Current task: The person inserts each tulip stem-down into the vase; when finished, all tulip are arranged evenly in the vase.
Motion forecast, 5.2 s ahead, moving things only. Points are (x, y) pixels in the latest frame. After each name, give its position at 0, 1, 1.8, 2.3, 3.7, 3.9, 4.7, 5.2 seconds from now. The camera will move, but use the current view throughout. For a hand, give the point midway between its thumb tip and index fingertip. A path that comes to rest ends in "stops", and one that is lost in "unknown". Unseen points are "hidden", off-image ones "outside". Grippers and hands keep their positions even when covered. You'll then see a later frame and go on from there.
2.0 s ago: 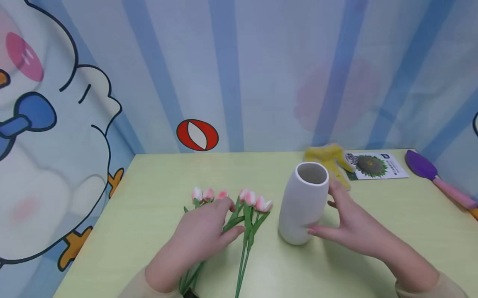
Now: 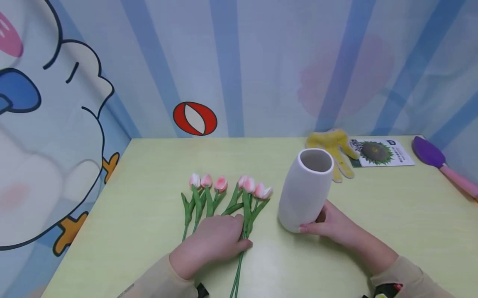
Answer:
pink artificial tulip with green stem: (246, 223) (244, 222) (245, 212) (244, 201) (232, 142) (235, 136) (216, 106) (208, 102)
left hand: (244, 231) (237, 227) (241, 217) (241, 205) (236, 161) (239, 156) (234, 137) (228, 128)

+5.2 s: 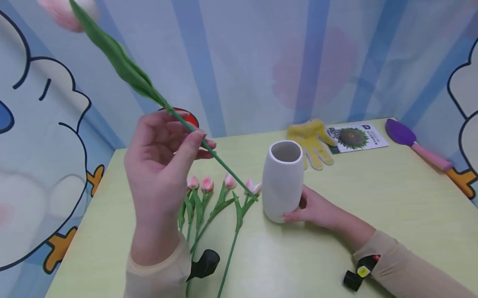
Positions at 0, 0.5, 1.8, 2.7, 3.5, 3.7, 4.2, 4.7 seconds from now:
pink artificial tulip with green stem: (166, 105) (146, 112) (188, 96) (192, 83) (195, 81) (197, 81) (217, 83) (244, 86)
left hand: (195, 129) (184, 133) (222, 116) (225, 103) (223, 97) (224, 97) (235, 101) (258, 107)

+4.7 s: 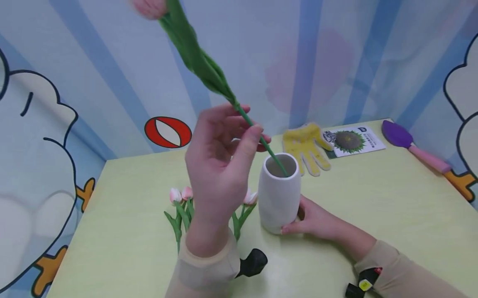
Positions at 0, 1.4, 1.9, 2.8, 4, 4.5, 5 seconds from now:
pink artificial tulip with green stem: (234, 102) (244, 102) (250, 105) (267, 110) (271, 116) (264, 118) (266, 122)
left hand: (250, 123) (256, 123) (262, 126) (269, 131) stops

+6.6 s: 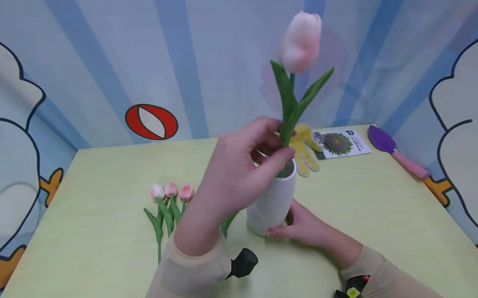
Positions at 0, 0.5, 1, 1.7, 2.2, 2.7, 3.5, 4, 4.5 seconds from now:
pink artificial tulip with green stem: (285, 142) (287, 145) (289, 144) (292, 152) (294, 160) (292, 160) (291, 161) (286, 166) (286, 166)
left hand: (287, 146) (290, 149) (289, 149) (289, 155) (290, 164) (289, 165) (286, 163) (286, 137) (258, 133)

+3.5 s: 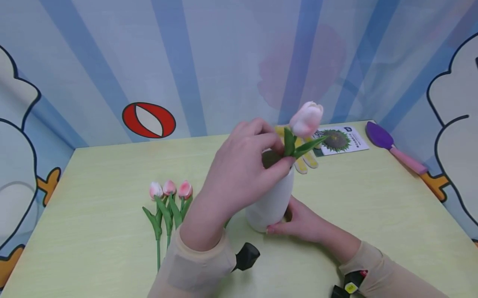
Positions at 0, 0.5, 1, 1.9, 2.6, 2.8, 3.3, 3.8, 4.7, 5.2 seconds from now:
left hand: (284, 160) (283, 134) (254, 129) (241, 137) (224, 184) (227, 196) (222, 220) (219, 241) (218, 239) (216, 237)

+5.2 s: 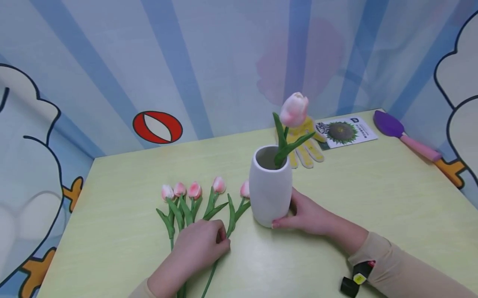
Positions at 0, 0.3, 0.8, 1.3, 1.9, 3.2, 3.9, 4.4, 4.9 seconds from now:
pink artificial tulip with green stem: (230, 230) (229, 230) (230, 227) (227, 214) (224, 198) (220, 172) (221, 157) (213, 138) (206, 116)
left hand: (226, 235) (225, 232) (228, 230) (227, 221) (225, 212) (229, 190) (233, 178) (228, 160) (222, 140)

